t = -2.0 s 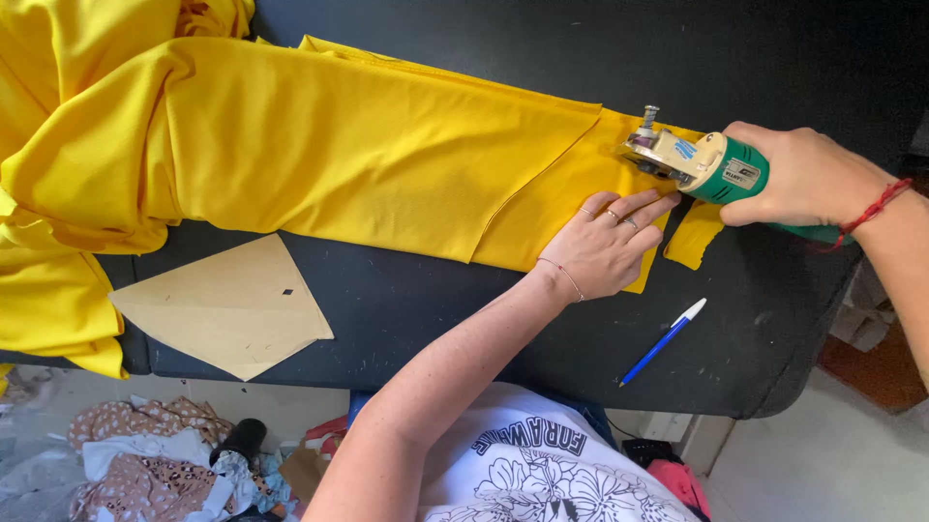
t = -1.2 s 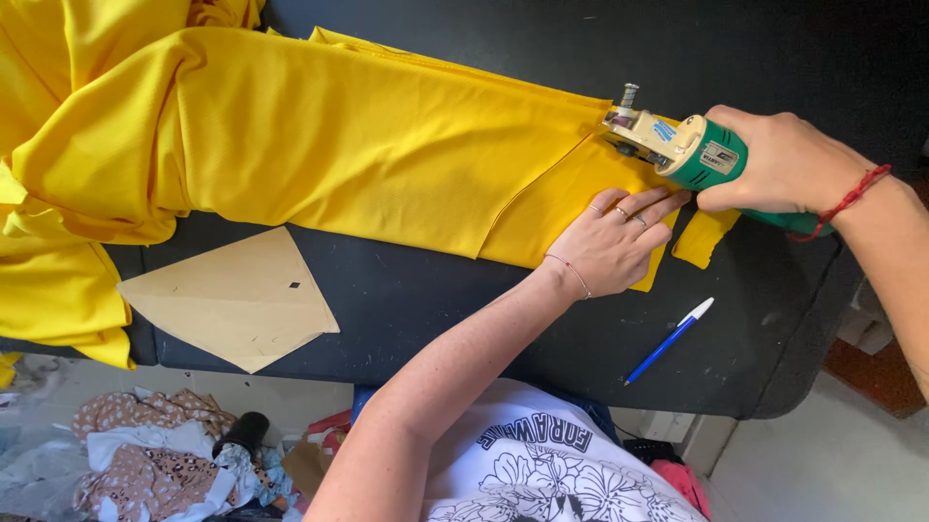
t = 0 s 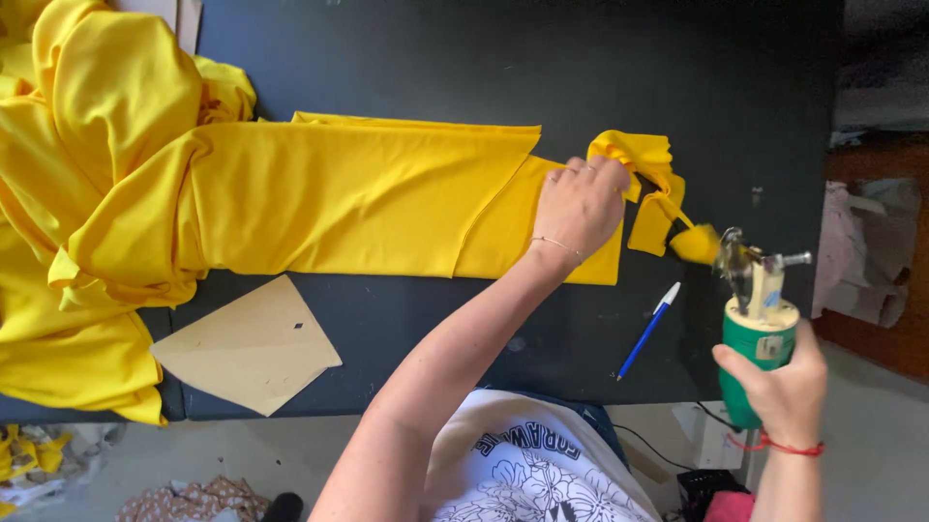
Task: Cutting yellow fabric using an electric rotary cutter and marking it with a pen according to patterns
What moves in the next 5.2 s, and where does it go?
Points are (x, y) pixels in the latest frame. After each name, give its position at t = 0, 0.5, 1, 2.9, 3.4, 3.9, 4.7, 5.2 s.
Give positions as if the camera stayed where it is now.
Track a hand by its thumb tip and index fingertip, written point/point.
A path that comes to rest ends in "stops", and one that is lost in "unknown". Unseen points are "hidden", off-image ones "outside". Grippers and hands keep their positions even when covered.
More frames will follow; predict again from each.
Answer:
green electric rotary cutter: (759, 331) (759, 389) (704, 417) hidden (688, 377) stops
yellow fabric sleeve cutout: (525, 229) (525, 229) (525, 229) (239, 337) (309, 396) (327, 413) (329, 427) (323, 430)
bunch of yellow fabric scraps: (646, 181) (666, 213) (539, 241) hidden hidden hidden hidden hidden
left hand: (611, 180)/(619, 184) (652, 193)/(675, 182) (520, 235)/(546, 222) (90, 388)/(111, 342) (193, 462)/(179, 380) (223, 482)/(226, 399) (265, 455)/(296, 410) (268, 446)/(300, 417)
right hand: (723, 349)/(765, 319) (716, 411)/(749, 379) (715, 411)/(724, 401) (301, 349)/(291, 294) (352, 400)/(372, 338) (369, 396)/(392, 379) (316, 427)/(316, 431) (292, 447)/(279, 443)

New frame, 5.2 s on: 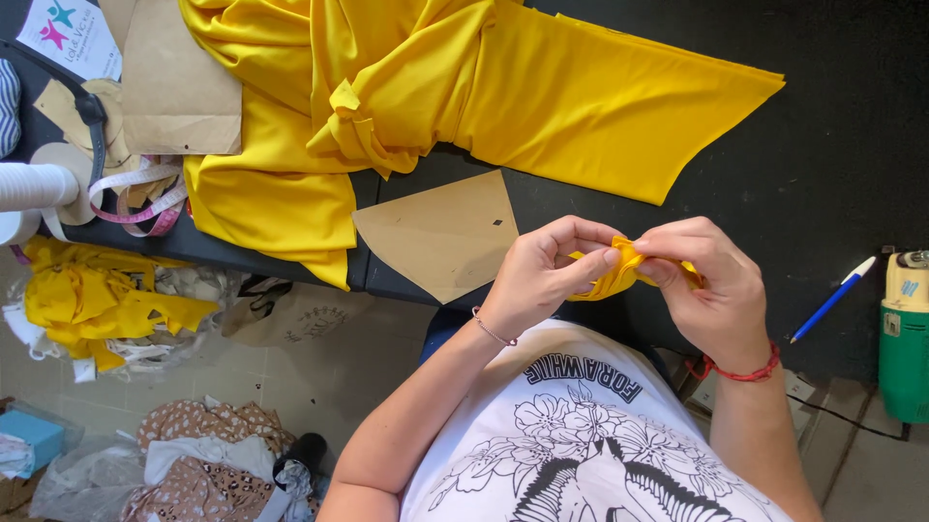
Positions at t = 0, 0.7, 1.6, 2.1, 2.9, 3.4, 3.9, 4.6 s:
yellow fabric sleeve cutout: (621, 270) (590, 255) (542, 187) (543, 186) (543, 186) (554, 181) (548, 165) (169, 170)
left hand: (615, 254)/(621, 245) (462, 192)/(467, 181) (638, 246)/(637, 239) (638, 247)/(641, 241) (642, 247)/(643, 231) (522, 187)/(511, 176) (502, 182)/(477, 167) (42, 178)/(39, 151)
right hand: (639, 259)/(639, 248) (743, 290)/(733, 292) (654, 237)/(665, 227) (648, 237)/(653, 232) (644, 245)/(643, 214) (618, 137)/(610, 129) (568, 215)/(578, 206) (470, 248)/(504, 202)

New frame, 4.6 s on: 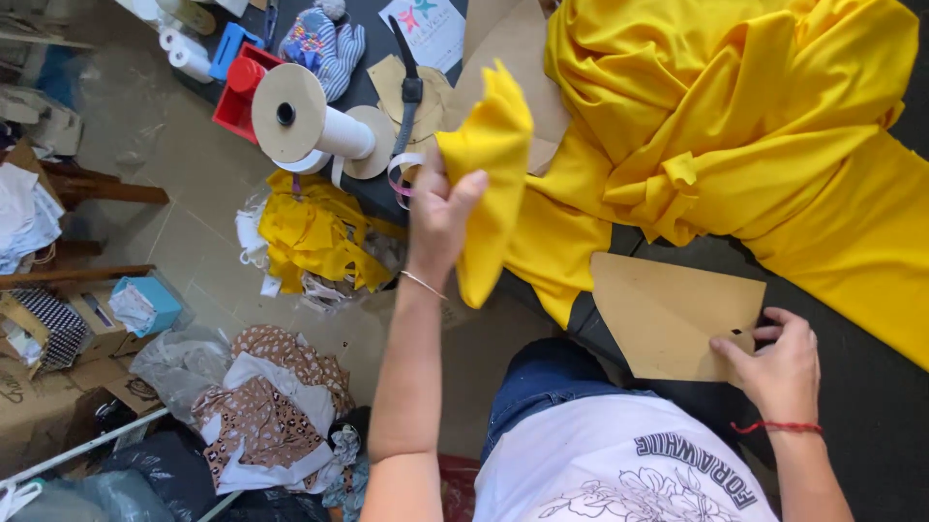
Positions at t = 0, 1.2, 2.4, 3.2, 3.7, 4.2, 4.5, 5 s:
brown paper sleeve pattern: (675, 316) outside outside outside stops
large yellow fabric: (733, 145) (758, 172) (834, 162) (880, 156) outside outside (896, 252) (816, 237)
yellow fabric sleeve cutout: (491, 174) (409, 147) stops
left hand: (482, 173)/(477, 146) (872, 154)/(877, 147) outside outside/(926, 139) outside outside (848, 407)/(852, 416) (835, 433)/(828, 407)
right hand: (717, 344)/(771, 314) outside outside outside unknown

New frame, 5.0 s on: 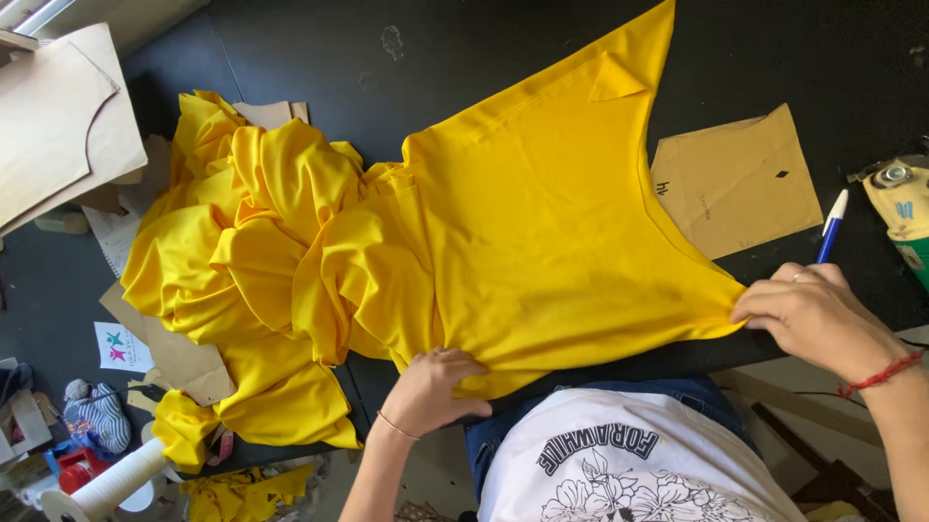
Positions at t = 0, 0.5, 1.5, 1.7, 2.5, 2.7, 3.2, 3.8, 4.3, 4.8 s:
brown paper sleeve pattern: (733, 181) (733, 181) (733, 181) (733, 181) (733, 181) (733, 181) (733, 181) (733, 181) (733, 181) (713, 181)
large yellow fabric: (399, 254) (388, 251) (386, 247) (386, 258) (379, 237) (375, 238) (388, 241) (338, 235) (340, 243) (321, 246)
left hand: (492, 390)/(488, 366) (425, 185)/(393, 162) (404, 139)/(391, 129) (423, 164)/(405, 139) (468, 396)/(461, 396) (462, 396)/(463, 401) (439, 389)/(441, 391) (371, 165)/(355, 167) (374, 139)/(358, 143) (599, 149)/(562, 90)
right hand: (752, 320)/(730, 316) (610, 87)/(628, 50) (642, 45)/(680, 48) unknown

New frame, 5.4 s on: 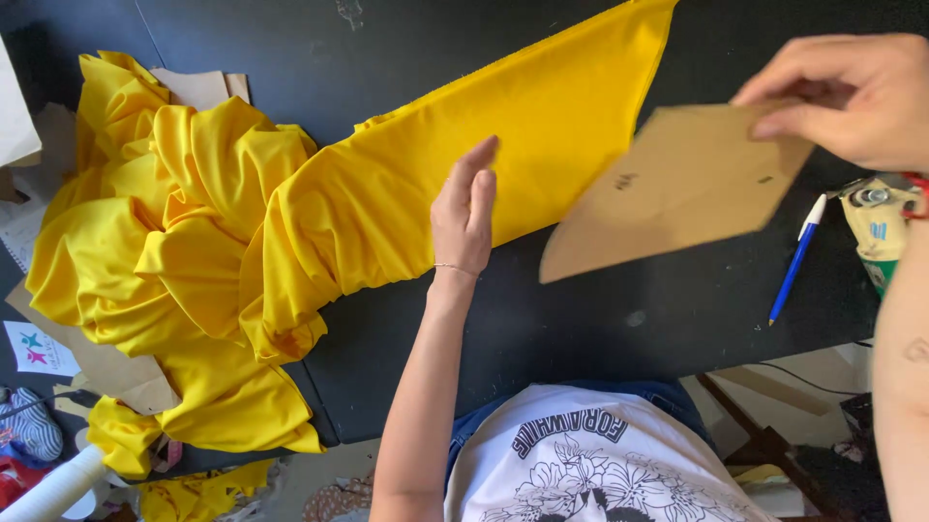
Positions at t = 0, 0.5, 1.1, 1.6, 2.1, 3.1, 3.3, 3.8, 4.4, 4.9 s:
blue pen with white cap: (797, 261) (797, 261) (797, 261) (797, 261) (772, 195) (486, 89) (505, 61) (585, 80) (662, 47) (638, 134)
brown paper sleeve pattern: (679, 186) (534, 162) (536, 170) stops
left hand: (485, 169)/(493, 139) (468, 203)/(445, 173) (531, 215)/(535, 167) (583, 213)/(559, 161) (579, 213)/(563, 165) (571, 212)/(552, 168) (574, 208)/(546, 167) (562, 185)/(524, 119) (596, 163)/(571, 97) (577, 174)/(581, 81)
right hand: (745, 129)/(733, 107) (551, 102)/(530, 86) (543, 108)/(538, 88) (761, 288)/(795, 312) (692, 203)/(706, 201) (465, 113)/(468, 112) (481, 84)/(483, 81) (544, 89)/(542, 80) (608, 60)/(611, 55) (615, 121)/(609, 112)

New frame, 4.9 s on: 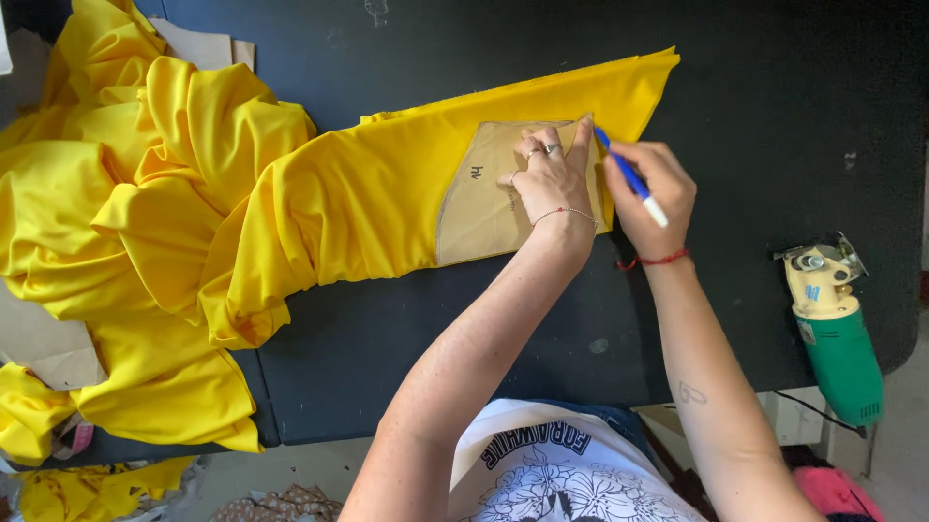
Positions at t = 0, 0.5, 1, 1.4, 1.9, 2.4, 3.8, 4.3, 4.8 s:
green electric rotary cutter: (833, 331) (833, 331) (828, 327) (585, 391) (439, 346) (420, 323) (402, 211) (445, 154) (621, 279)
blue pen with white cap: (630, 175) (677, 324) (682, 316) (682, 316) (682, 316) (682, 316) (682, 316) (682, 316) hidden
brown paper sleeve pattern: (515, 191) (520, 193) (556, 338) (530, 345) stops
large yellow fabric: (232, 225) (232, 225) (232, 225) (232, 225) (232, 225) (232, 225) (232, 225) (232, 225) (190, 231)
left hand: (564, 204)/(581, 120) (576, 249)/(565, 167) (590, 404)/(600, 353) (405, 281)/(401, 277) (374, 274)/(380, 264) (372, 269)/(377, 258) (368, 267)/(376, 257) (357, 265)/(369, 255) (356, 222)/(370, 197)
right hand: (612, 160)/(609, 151) (672, 330)/(688, 352) (792, 338)/(846, 326) (560, 413)/(574, 382) (396, 354)/(456, 326) (367, 328)/(435, 303) (353, 183)/(409, 208) (413, 132)/(438, 156) (579, 290)/(609, 256)

